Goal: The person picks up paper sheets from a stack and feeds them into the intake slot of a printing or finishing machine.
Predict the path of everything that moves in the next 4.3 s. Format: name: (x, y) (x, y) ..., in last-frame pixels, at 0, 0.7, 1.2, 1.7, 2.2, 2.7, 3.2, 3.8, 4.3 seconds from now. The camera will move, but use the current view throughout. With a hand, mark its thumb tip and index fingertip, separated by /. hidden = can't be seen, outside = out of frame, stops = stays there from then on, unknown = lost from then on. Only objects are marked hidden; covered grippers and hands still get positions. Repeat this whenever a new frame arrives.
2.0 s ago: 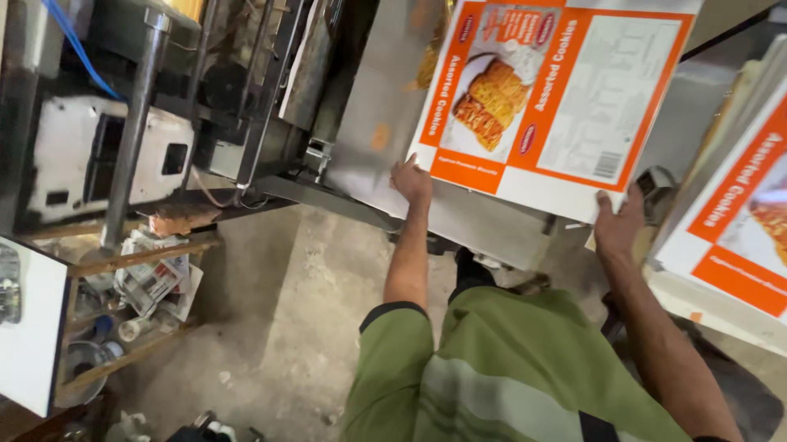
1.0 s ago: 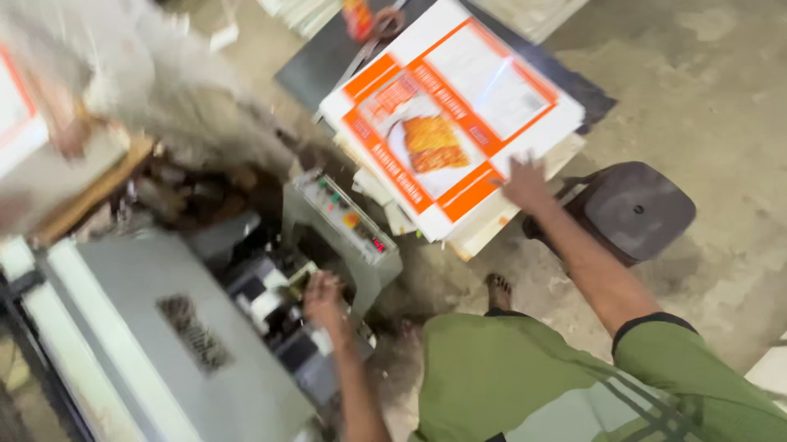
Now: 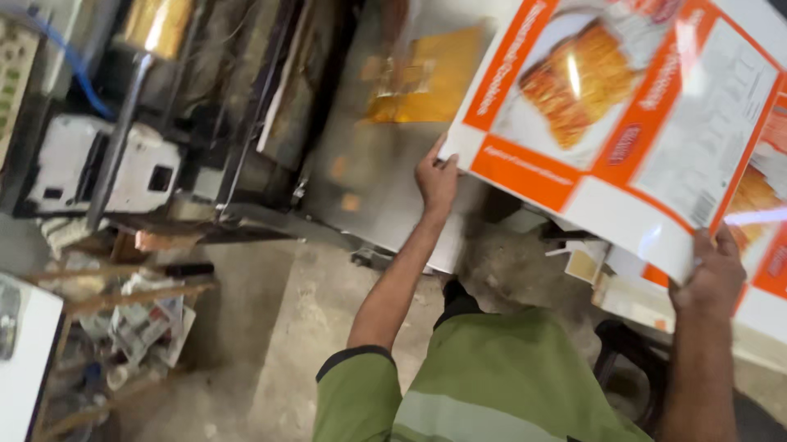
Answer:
orange and white cookie box sheet: (621, 110) (457, 127) hidden hidden hidden hidden hidden hidden hidden
orange and white cookie box sheet: (756, 233) (756, 233) outside (768, 167) (586, 114) (507, 114) hidden hidden (464, 74)
orange and white cookie box sheet: hidden hidden hidden (716, 213) (716, 213) (716, 213) outside outside (689, 108)
left hand: (458, 160)/(450, 138) (373, 177)/(374, 170) (493, 179)/(493, 167) (594, 190)/(588, 177) (437, 168)/(436, 153) (392, 176)/(391, 174) (418, 131)/(420, 126) (668, 222)/(664, 212) (504, 144)/(499, 123)
right hand: (696, 233)/(703, 218) (492, 176)/(511, 167) (722, 256)/(779, 264) (745, 284)/outside (637, 219)/(654, 205) (556, 207)/(568, 190) (698, 267)/(749, 271) outside (723, 234)/(741, 219)

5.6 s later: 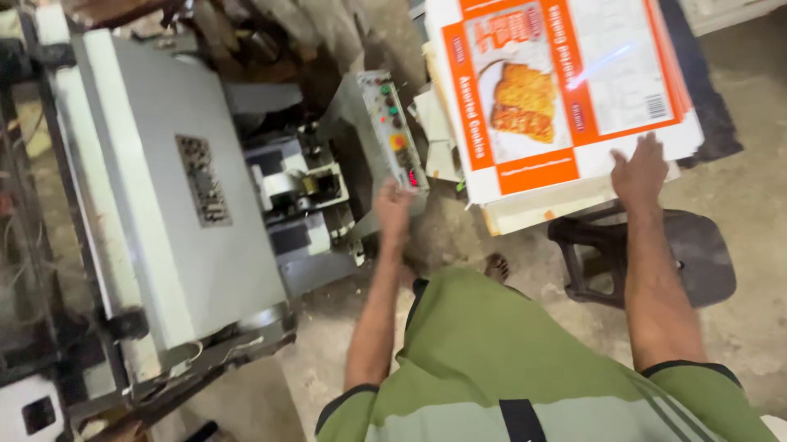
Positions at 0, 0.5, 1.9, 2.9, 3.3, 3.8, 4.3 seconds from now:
orange and white cookie box sheet: (566, 80) (504, 80) hidden (219, 182) hidden hidden hidden
orange and white cookie box sheet: hidden (599, 87) (599, 87) (482, 70) (369, 124) (335, 157) hidden
orange and white cookie box sheet: hidden hidden hidden (351, 158) (351, 158) (351, 158) (645, 47)
left hand: (408, 189)/(396, 179) (422, 170)/(411, 160) (244, 255)/(242, 244) (368, 167)/(347, 149) (306, 244)/(297, 234) (277, 259)/(274, 253) (426, 165)/(420, 156)
right hand: (604, 143)/(634, 127) (596, 162)/(629, 149) (536, 166)/(560, 142) (594, 155)/(591, 140) (433, 169)/(437, 145) (415, 206)/(415, 183) (616, 152)/(652, 132)

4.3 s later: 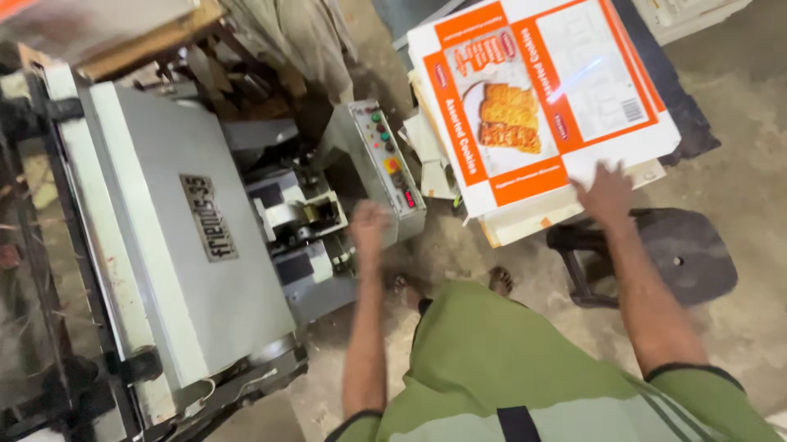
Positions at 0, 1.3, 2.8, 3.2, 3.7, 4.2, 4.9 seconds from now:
orange and white cookie box sheet: (541, 98) (237, 197) hidden hidden hidden hidden hidden
orange and white cookie box sheet: hidden (467, 135) (538, 94) (402, 127) (324, 194) hidden hidden
orange and white cookie box sheet: hidden hidden (521, 147) (521, 147) (521, 147) (562, 107) (559, 89)
left hand: (381, 209)/(375, 201) (286, 288)/(275, 281) (450, 163)/(437, 147) (345, 240)/(335, 230) (296, 304)/(292, 298) (323, 236)/(319, 226) (463, 145)/(451, 128)
right hand: (562, 180)/(594, 158) (405, 206)/(407, 190) (634, 164)/(643, 155) (499, 170)/(507, 150) (416, 235)/(421, 220) (572, 159)/(600, 138) (662, 164)/(669, 153)

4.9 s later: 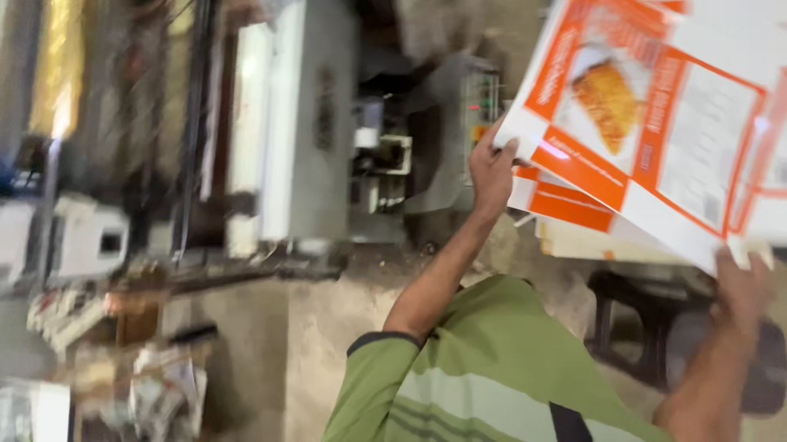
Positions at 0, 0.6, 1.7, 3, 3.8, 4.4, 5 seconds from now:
orange and white cookie box sheet: (639, 123) (416, 120) hidden hidden hidden hidden hidden
orange and white cookie box sheet: (762, 166) (762, 166) (659, 117) (388, 111) hidden hidden hidden
orange and white cookie box sheet: hidden hidden outside outside (643, 137) (622, 92) (448, 111)
left hand: (512, 144)/(507, 123) (344, 209)/(338, 199) (532, 180)/(517, 165) (327, 205)/(322, 197) (505, 181)/(483, 168) (507, 132)/(499, 96) (371, 201)/(366, 189)
right hand: (718, 246)/(733, 238) (488, 172)/(503, 155) (635, 219)/(670, 209) (476, 174)/(480, 160) (618, 221)/(656, 209) (698, 219)/(686, 211) (521, 176)/(531, 159)

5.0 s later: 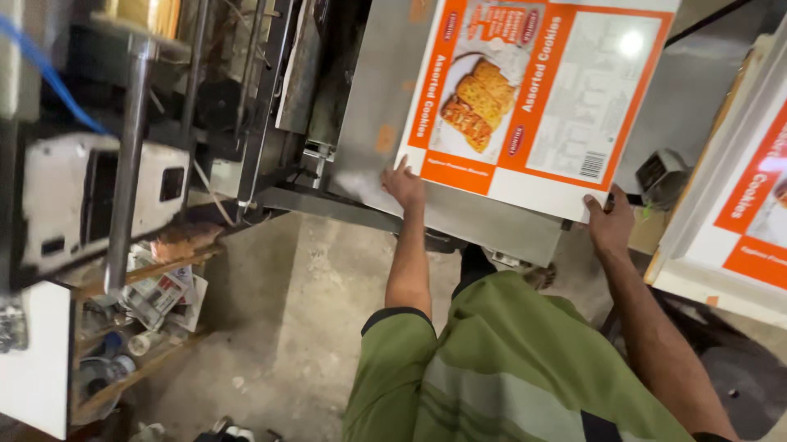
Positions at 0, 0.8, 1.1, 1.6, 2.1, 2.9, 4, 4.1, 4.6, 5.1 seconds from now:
orange and white cookie box sheet: (744, 196) outside outside (775, 151) (550, 79) hidden (444, 25) hidden hidden hidden
orange and white cookie box sheet: hidden hidden hidden outside outside outside (714, 95) (656, 88) (546, 97) hidden
left hand: (409, 170)/(406, 156) (440, 141)/(446, 125) (657, 219)/(639, 186) (614, 140)/(611, 117) (421, 159)/(418, 144) (463, 144)/(469, 130) (505, 145)/(507, 126) (472, 152)/(473, 136) (415, 166)/(414, 159) (455, 137)/(459, 132)
right hand: (591, 200)/(610, 183) (754, 239)/outside (739, 263)/outside outside (611, 163)/(634, 145) (752, 232)/(758, 207) (755, 222)/(773, 206) (703, 197)/(727, 180) (602, 196)/(617, 185) (780, 231)/outside

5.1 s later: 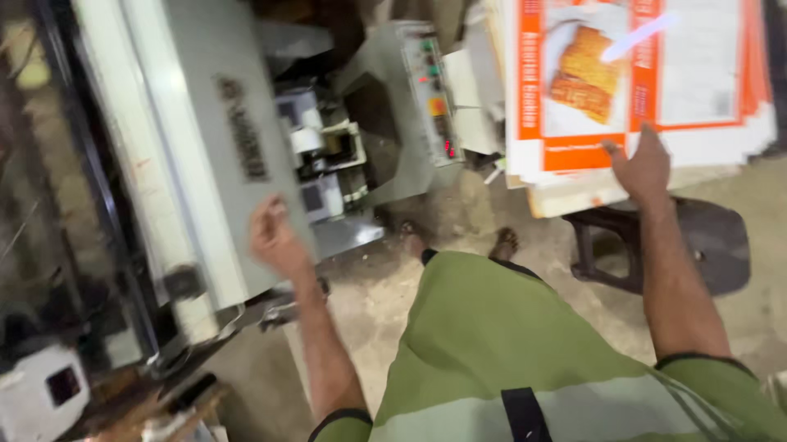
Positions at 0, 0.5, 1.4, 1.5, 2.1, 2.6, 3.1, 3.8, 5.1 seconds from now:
orange and white cookie box sheet: (639, 68) (663, 31) (389, 78) (374, 87) hidden hidden (261, 122) hidden hidden
orange and white cookie box sheet: hidden (589, 89) (589, 89) (589, 89) (589, 89) (645, 18) (519, 34) (371, 91) hidden
orange and white cookie box sheet: hidden hidden hidden hidden hidden (634, 75) (634, 75) (634, 75) (687, 5)
left hand: (280, 210)/(281, 204) (508, 118)/(497, 112) (331, 199)/(322, 190) (322, 212)/(313, 204) (319, 160)/(318, 147) (520, 116)/(505, 104) (391, 124)/(370, 104) (311, 205)/(306, 200) (581, 46)/(570, 22)
right hand: (602, 146)/(643, 125) (656, 144)/(675, 138) (489, 129)/(497, 106) (477, 138)/(480, 119) (657, 91)/(685, 74) (633, 126)/(657, 113) (628, 116)/(628, 99) (459, 142)/(459, 125) (755, 118)/(765, 110)

